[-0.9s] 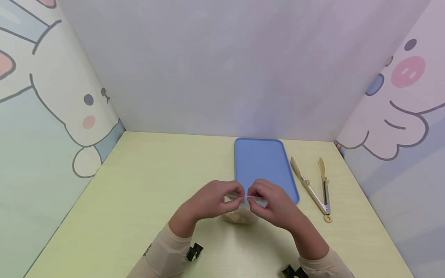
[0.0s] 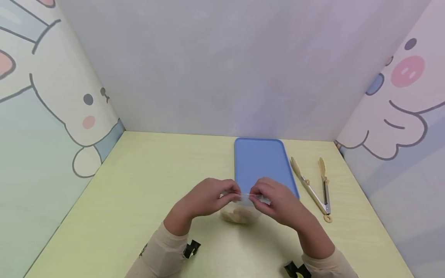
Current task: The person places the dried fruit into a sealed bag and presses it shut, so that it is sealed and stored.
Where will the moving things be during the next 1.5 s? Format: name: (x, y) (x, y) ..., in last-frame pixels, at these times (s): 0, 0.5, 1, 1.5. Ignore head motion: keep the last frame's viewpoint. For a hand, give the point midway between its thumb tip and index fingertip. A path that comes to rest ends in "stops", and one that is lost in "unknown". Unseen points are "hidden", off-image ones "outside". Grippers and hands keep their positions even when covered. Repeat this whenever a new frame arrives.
left hand: (240, 200) (229, 195) (224, 193) (214, 197)
right hand: (253, 200) (260, 198) (266, 196) (260, 197)

